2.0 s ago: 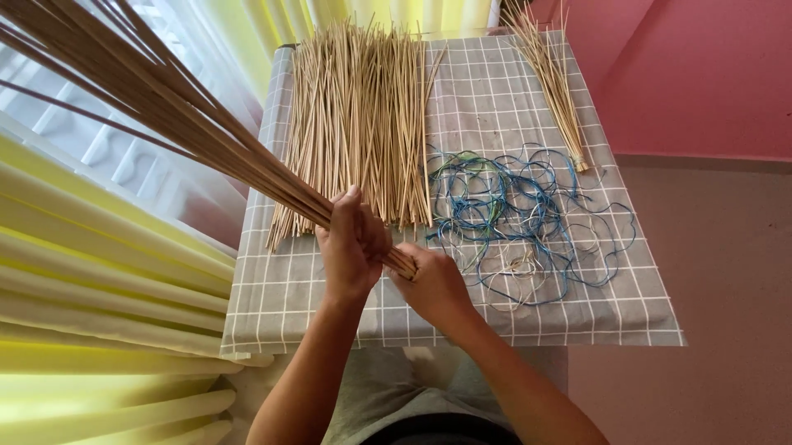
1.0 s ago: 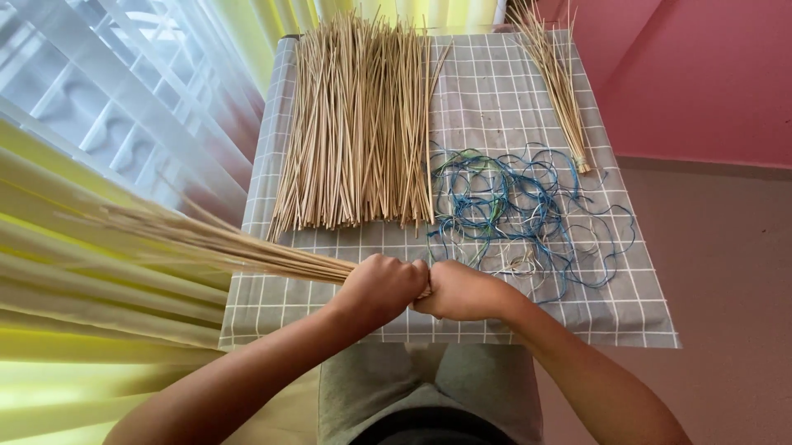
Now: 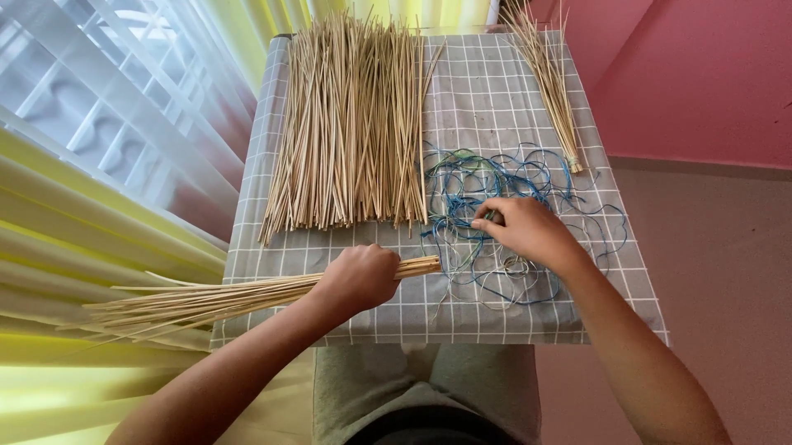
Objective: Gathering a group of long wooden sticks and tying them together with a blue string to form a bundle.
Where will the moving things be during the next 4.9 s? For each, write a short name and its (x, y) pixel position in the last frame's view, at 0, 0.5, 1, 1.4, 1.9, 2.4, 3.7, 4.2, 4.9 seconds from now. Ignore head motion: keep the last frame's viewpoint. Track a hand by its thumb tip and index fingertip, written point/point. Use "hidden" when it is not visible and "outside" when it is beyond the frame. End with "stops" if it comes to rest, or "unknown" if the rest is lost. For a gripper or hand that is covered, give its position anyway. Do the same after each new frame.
bundle of long wooden sticks: (266, 294) (273, 293) (265, 257) (274, 228) (296, 256) (278, 261) (250, 267) (214, 261) (232, 262)
short pale string: hidden (456, 179) (525, 100) (460, 95) (438, 223) (434, 223) (424, 238) (424, 245) (425, 253)
left hand: (392, 278)/(387, 284) (397, 275)/(393, 277) (390, 201)/(384, 215) (382, 167)/(378, 185) (451, 236)/(433, 185) (434, 246)/(421, 197) (417, 250)/(397, 240) (402, 242)/(403, 241) (414, 256)/(403, 245)
right hand: (480, 226)/(478, 223) (454, 165)/(455, 165) outside (471, 114)/(465, 81) (429, 199)/(423, 192) (433, 203)/(430, 193) (430, 245)/(425, 235) (426, 250)/(435, 247) (436, 256)/(442, 253)

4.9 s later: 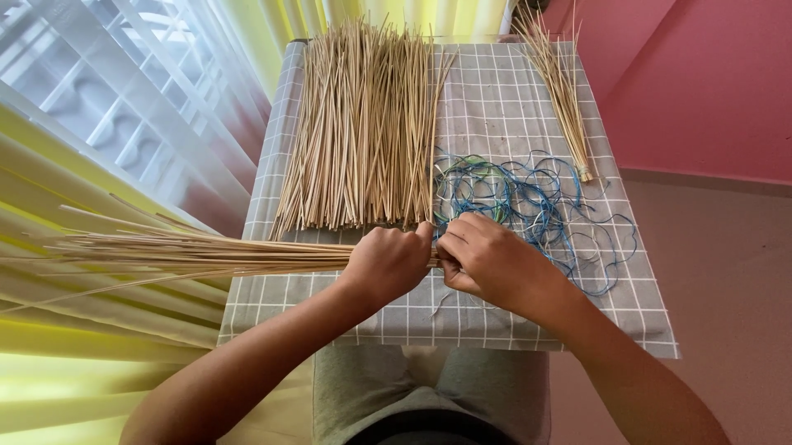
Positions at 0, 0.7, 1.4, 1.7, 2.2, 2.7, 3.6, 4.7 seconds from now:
bundle of long wooden sticks: (245, 257) (265, 265) (259, 292) (265, 300) (261, 302) (258, 303) (268, 287) (294, 288)
short pale string: (434, 255) (473, 255) hidden hidden hidden hidden hidden hidden
white string: hidden hidden hidden hidden hidden (426, 199) (442, 160) (429, 232)
left hand: (422, 258)/(412, 247) (424, 263)/(412, 252) (392, 277)/(383, 285) (394, 285)/(389, 292) (390, 287)/(386, 291) (390, 283)/(388, 288) (386, 256)/(388, 244) (439, 278)/(431, 193)
right hand: (445, 258)/(451, 255) (477, 253)/(477, 253) (496, 188)/(480, 197) (446, 181)/(457, 167) (476, 111)/(474, 119) (431, 203)/(435, 200) (448, 130)/(452, 123) (441, 245)/(438, 229)

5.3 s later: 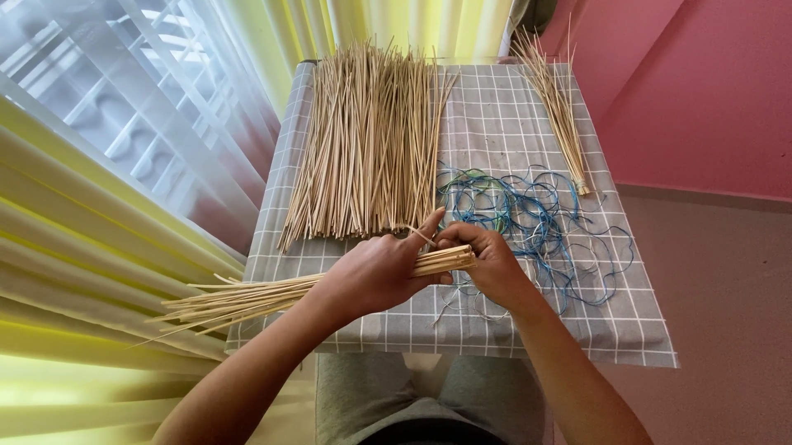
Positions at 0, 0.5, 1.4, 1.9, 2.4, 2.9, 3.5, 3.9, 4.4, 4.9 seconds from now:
bundle of long wooden sticks: (312, 288) (314, 289) (301, 288) (272, 280) (299, 290) (257, 275) (282, 280) (283, 295) (262, 282) (284, 293)
white string: (421, 234) (441, 266) (432, 259) (434, 262) (452, 267) (434, 249) (434, 244) (452, 274) (433, 243) (452, 270)
left hand: (439, 283)/(444, 208) (440, 273)/(454, 224) (423, 253)/(413, 246) (416, 259)/(410, 250) (441, 289)/(431, 283) (408, 258)/(411, 252) (415, 259)/(412, 260) (430, 285)/(428, 283) (403, 254)/(404, 254) (427, 282)/(423, 284)
right hand: (437, 251)/(433, 244) (437, 260)/(431, 254) (445, 269)/(437, 266) (459, 275)/(449, 268) (449, 235)/(448, 236) (453, 272)/(447, 266) (445, 278)/(447, 268) (455, 251)/(453, 250) (445, 280)/(443, 272) (444, 255)/(443, 248)

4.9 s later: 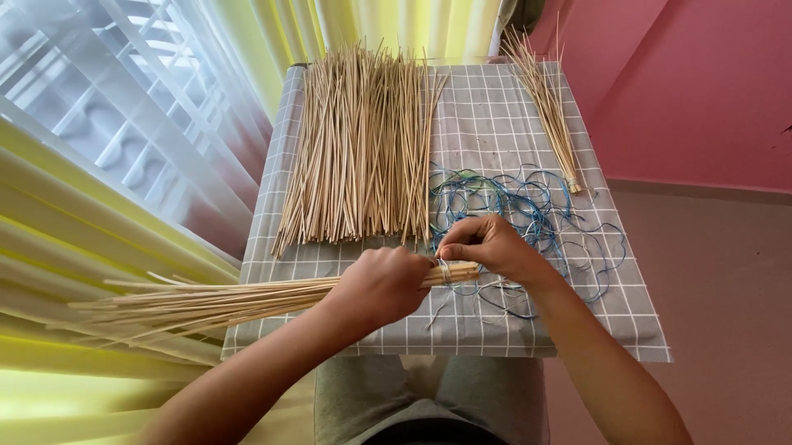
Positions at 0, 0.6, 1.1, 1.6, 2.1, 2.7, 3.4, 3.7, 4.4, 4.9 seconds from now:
bundle of long wooden sticks: (278, 298) (266, 294) (240, 282) (269, 293) (262, 291) (254, 285) (273, 291) (240, 284) (245, 286) (287, 305)
white string: (445, 271) (436, 265) (413, 237) (428, 253) (437, 264) (431, 254) (434, 259) (405, 223) (410, 227) (433, 261)
left hand: (421, 284)/(417, 286) (412, 275)/(412, 274) (386, 249)/(384, 251) (406, 267)/(405, 274) (410, 273)/(409, 276) (404, 266)/(403, 268) (410, 273)/(406, 278) (383, 239)/(381, 241) (388, 248)/(383, 250) (415, 277)/(407, 285)
right hand: (438, 256)/(436, 250) (433, 246)/(430, 241) (434, 274)/(434, 266) (437, 255)/(431, 250) (435, 240)/(432, 236) (433, 225)/(428, 223) (437, 237)/(433, 231) (436, 266)/(432, 264) (440, 264)/(434, 255) (443, 242)/(434, 238)

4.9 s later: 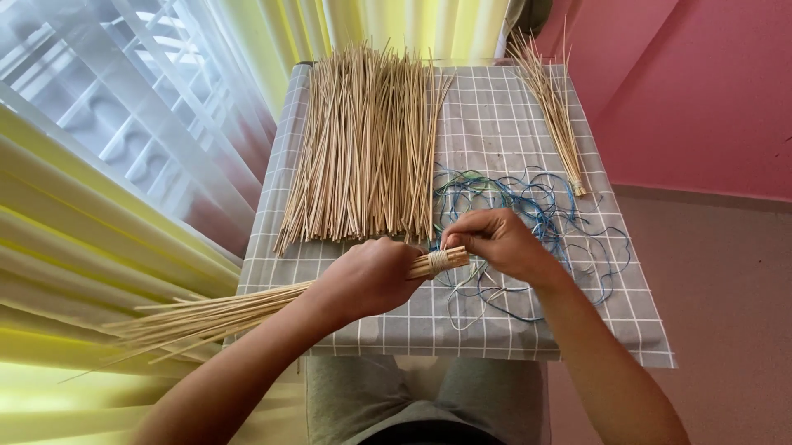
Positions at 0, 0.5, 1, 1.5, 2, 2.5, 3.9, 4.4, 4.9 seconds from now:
bundle of long wooden sticks: (291, 300) (280, 310) (255, 312) (246, 308) (242, 292) (262, 264) (421, 118) (417, 119) (428, 120)
white string: (438, 260) (427, 238) (432, 269) (436, 291) (443, 309) (442, 309) (449, 264) (447, 264) (452, 256)
left hand: (420, 274)/(411, 282) (418, 259)/(405, 272) (410, 284)/(402, 287) (412, 297)/(408, 299) (434, 335)/(420, 306) (424, 296)/(413, 296) (436, 261)/(424, 260) (431, 259)/(434, 261) (428, 264)/(443, 257)
right hand: (448, 241)/(440, 236) (444, 263)/(443, 254) (442, 266)/(437, 262) (439, 287)/(439, 282) (447, 307)/(430, 315) (445, 307)/(432, 317) (460, 265)/(439, 256) (452, 267)/(442, 250) (455, 260)/(453, 242)

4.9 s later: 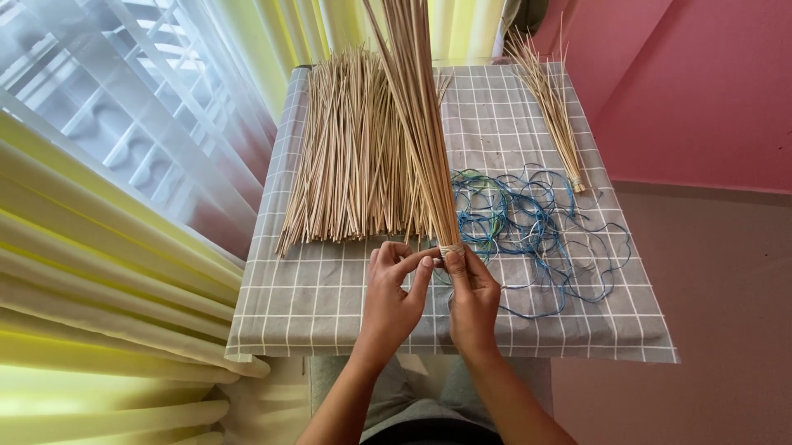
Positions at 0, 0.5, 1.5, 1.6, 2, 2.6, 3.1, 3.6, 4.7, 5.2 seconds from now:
bundle of long wooden sticks: (423, 117) (422, 118) (393, 119) (365, 123) (302, 130) (316, 136) (286, 114) (398, 127) (382, 143) hidden
white string: (449, 251) (445, 252) (443, 243) (450, 238) (485, 211) (498, 211) (501, 204) hidden hidden hidden
left hand: (426, 260)/(440, 252) (418, 250)/(430, 242) (416, 181)/(412, 158) (408, 160)/(416, 136) (411, 142)/(417, 188) (434, 149)/(439, 190) (388, 115)/(396, 158) (436, 137)/(413, 169) (389, 149)/(352, 140) (390, 151)/(359, 120)
right hand: (453, 256)/(451, 238) (451, 254)/(450, 238) (447, 244)/(440, 232) (453, 239)/(444, 230) (479, 214)/(477, 195) (470, 224)/(478, 174) (513, 218)/(507, 200) (407, 222)/(404, 218) (400, 173)/(407, 163) (410, 166)/(414, 148)

